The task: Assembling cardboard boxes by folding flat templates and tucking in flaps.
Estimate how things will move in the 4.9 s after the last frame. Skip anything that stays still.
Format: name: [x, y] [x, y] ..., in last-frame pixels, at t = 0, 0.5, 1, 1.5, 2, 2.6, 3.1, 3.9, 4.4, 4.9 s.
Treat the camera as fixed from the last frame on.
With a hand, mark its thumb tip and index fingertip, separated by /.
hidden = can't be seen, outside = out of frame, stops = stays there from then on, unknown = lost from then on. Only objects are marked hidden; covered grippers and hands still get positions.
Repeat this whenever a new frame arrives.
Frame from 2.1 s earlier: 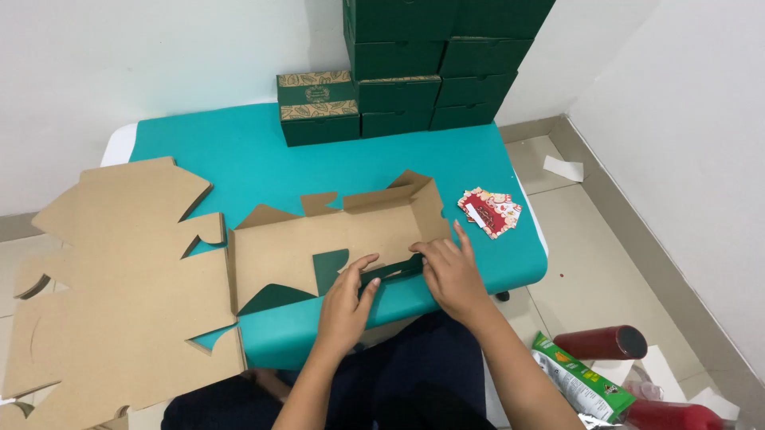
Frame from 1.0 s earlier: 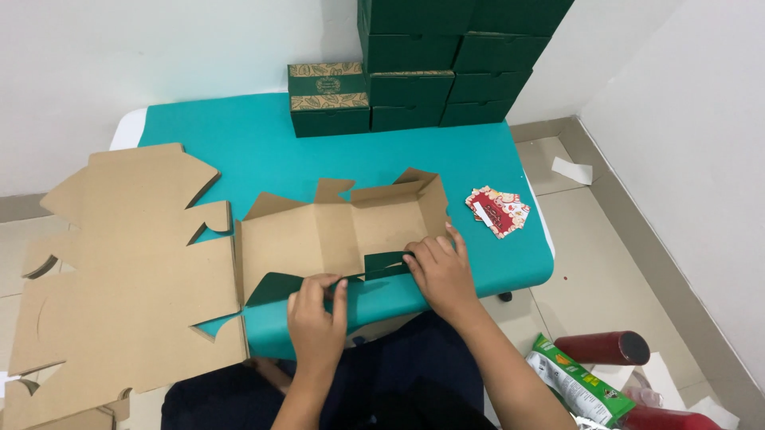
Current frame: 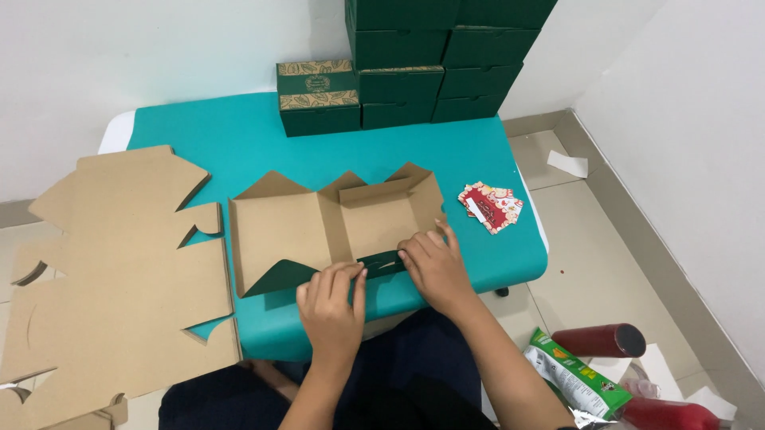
green cardboard box with gold leaf pattern: [338, 229] [346, 224] [345, 226] [348, 223] [349, 222] [354, 217] [352, 227] [377, 195] stops
left hand: [361, 274]/[358, 267] [370, 269]/[367, 263] [370, 271]/[366, 266] [386, 267]/[383, 255] [383, 264]/[393, 249] [354, 279]/[344, 260] [399, 324]/[364, 269] [347, 250]/[344, 242] stops
right hand: [402, 252]/[402, 248] [404, 259]/[405, 259] [404, 262]/[401, 261] [399, 263]/[398, 261] [400, 259]/[401, 260] [429, 235]/[437, 204] [405, 300]/[387, 285] [381, 241]/[380, 226] [385, 237]/[384, 223] [389, 236]/[375, 217]

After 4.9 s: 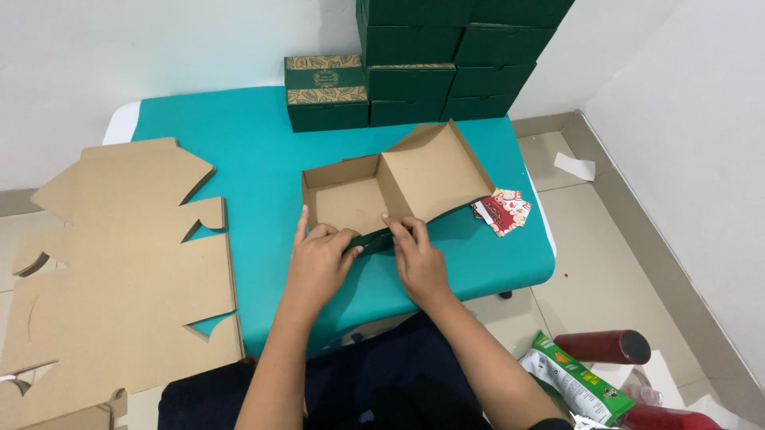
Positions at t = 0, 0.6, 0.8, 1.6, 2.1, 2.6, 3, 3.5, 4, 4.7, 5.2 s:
green cardboard box with gold leaf pattern: [388, 191] [388, 191] [388, 193] [389, 194] [388, 193] [386, 193] [384, 192] [384, 190] [368, 189] [354, 186] [354, 186]
left hand: [356, 247]/[353, 238] [357, 250]/[357, 241] [358, 251]/[358, 243] [348, 253]/[351, 247] [338, 247]/[338, 247] [345, 244]/[346, 235] [350, 249]/[349, 241] [360, 251]/[359, 248] [285, 270]/[290, 232] [353, 264]/[340, 223] [345, 256]/[340, 223]
right hand: [397, 237]/[384, 217] [396, 239]/[379, 214] [392, 243]/[374, 222] [383, 249]/[365, 228] [384, 248]/[365, 229] [384, 250]/[366, 230] [384, 248]/[369, 228] [379, 253]/[367, 230] [417, 238]/[398, 231] [434, 228]/[441, 205] [493, 226]/[508, 197]

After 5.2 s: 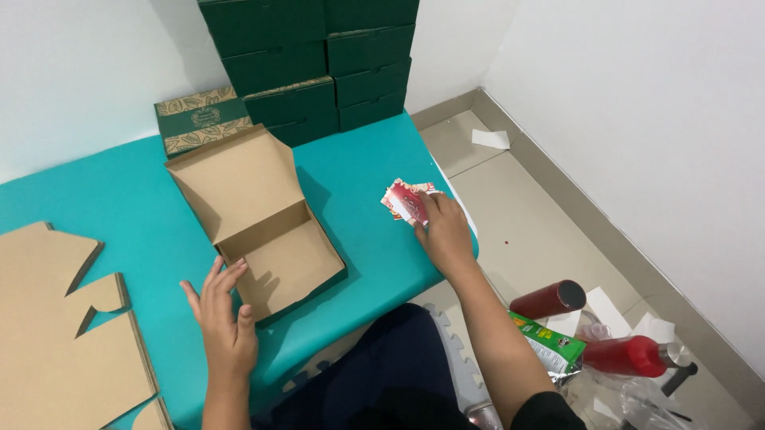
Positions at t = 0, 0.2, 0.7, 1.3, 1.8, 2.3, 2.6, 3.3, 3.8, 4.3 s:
green cardboard box with gold leaf pattern: [257, 221] [257, 221] [257, 221] [257, 221] [257, 221] [275, 237] [273, 260] [277, 261] stops
red card with patterned border: [408, 201] [410, 195] [418, 188] [265, 275] [281, 274] stops
left hand: [249, 304]/[248, 267] [243, 304]/[248, 266] [222, 309]/[234, 268] [202, 309]/[219, 276] [200, 291]/[215, 258] [203, 282]/[198, 260] [244, 279]/[196, 241] [225, 282]/[206, 237] [215, 284]/[206, 237] [211, 285]/[204, 238]
right hand: [417, 224]/[423, 193] [428, 213]/[427, 194] [430, 198]/[437, 193] [272, 273]/[250, 259] [311, 150]/[317, 153] [327, 192]/[320, 168] [332, 232]/[311, 198] [325, 240]/[310, 204] [332, 240]/[310, 207] [332, 240]/[310, 207]

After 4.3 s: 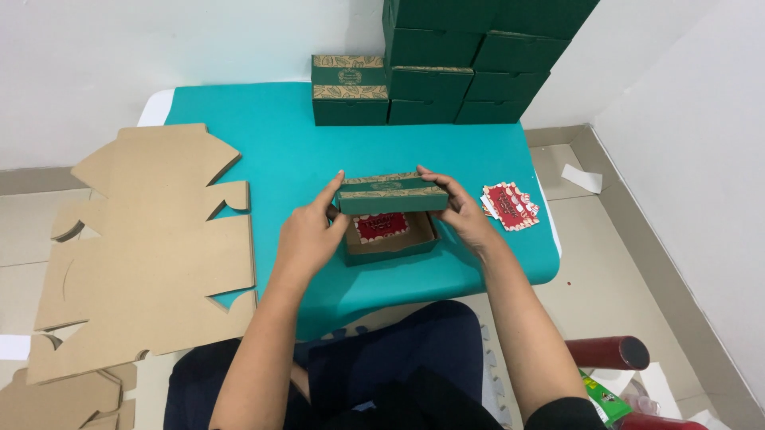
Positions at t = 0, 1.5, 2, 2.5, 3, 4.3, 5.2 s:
left hand: [333, 213]/[337, 173] [326, 217]/[332, 182] [326, 216]/[332, 184] [335, 229]/[320, 183] [339, 228]/[332, 191] [333, 229]/[336, 206] [341, 253]/[339, 217]
right hand: [432, 213]/[423, 177] [433, 218]/[421, 180] [431, 216]/[421, 180] [429, 218]/[419, 182] [435, 220]/[418, 181] [438, 209]/[419, 189] [433, 222]/[418, 202]

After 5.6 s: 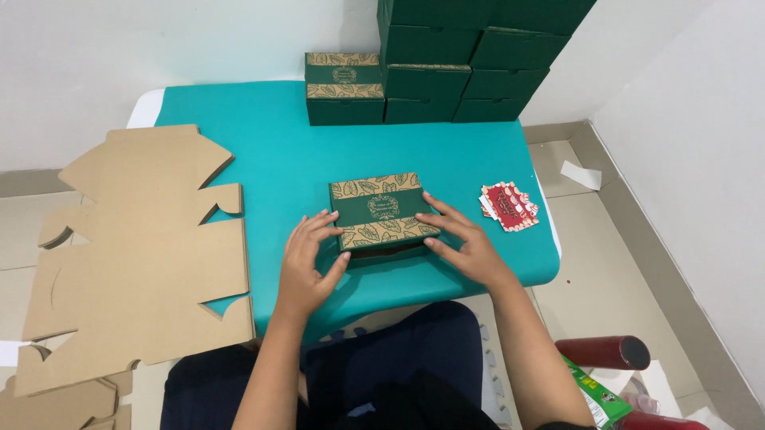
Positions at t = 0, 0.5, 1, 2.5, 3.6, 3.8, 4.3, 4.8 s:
green cardboard box with gold leaf pattern: [382, 217] [382, 219] [383, 219] [335, 67] [337, 56] stops
flat brown and green box template: [143, 253] [143, 253] [143, 253] [143, 253] [152, 248] [154, 247] [143, 225] [333, 227]
left hand: [350, 251]/[344, 231] [363, 261]/[363, 241] [362, 261]/[358, 242] [315, 97]/[288, 73] [124, 365]/[78, 310] [116, 366]/[78, 315] [58, 352]/[35, 319] [290, 320]/[287, 316]
right hand: [426, 239]/[416, 216] [428, 237]/[418, 220] [435, 236]/[425, 227] [370, 105]/[369, 71] [218, 335]/[194, 296] [215, 328]/[196, 308] [177, 280]/[146, 260] [432, 301]/[429, 292]

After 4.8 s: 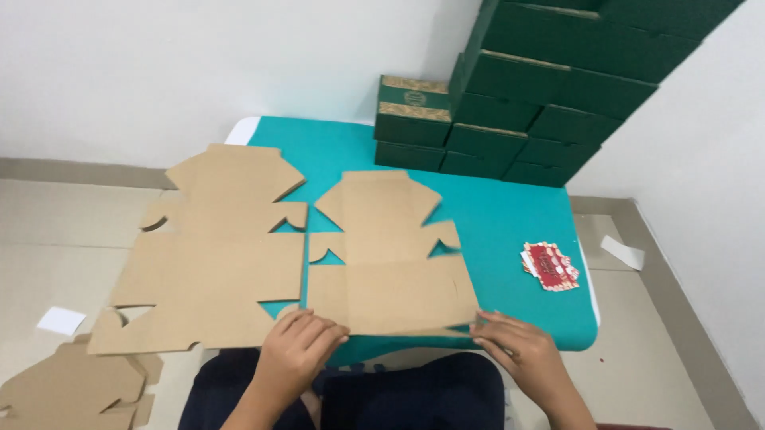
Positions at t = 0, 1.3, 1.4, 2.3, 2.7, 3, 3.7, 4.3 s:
flat brown and green box template: [385, 257] [419, 251] [417, 250] [411, 249] [414, 248] [413, 249] [424, 245] [426, 246]
left hand: [342, 336]/[341, 331] [434, 368]/[430, 315] [435, 361]/[430, 313] [416, 326]/[415, 293] [424, 328]/[422, 294] [426, 326]/[420, 294] [406, 354]/[419, 299] [413, 354]/[420, 297]
right hand: [477, 346]/[475, 335] [459, 326]/[466, 291] [433, 353]/[438, 302] [431, 332]/[436, 298] [436, 331]/[441, 296] [440, 333]/[443, 300] [431, 343]/[445, 298] [422, 339]/[439, 299]

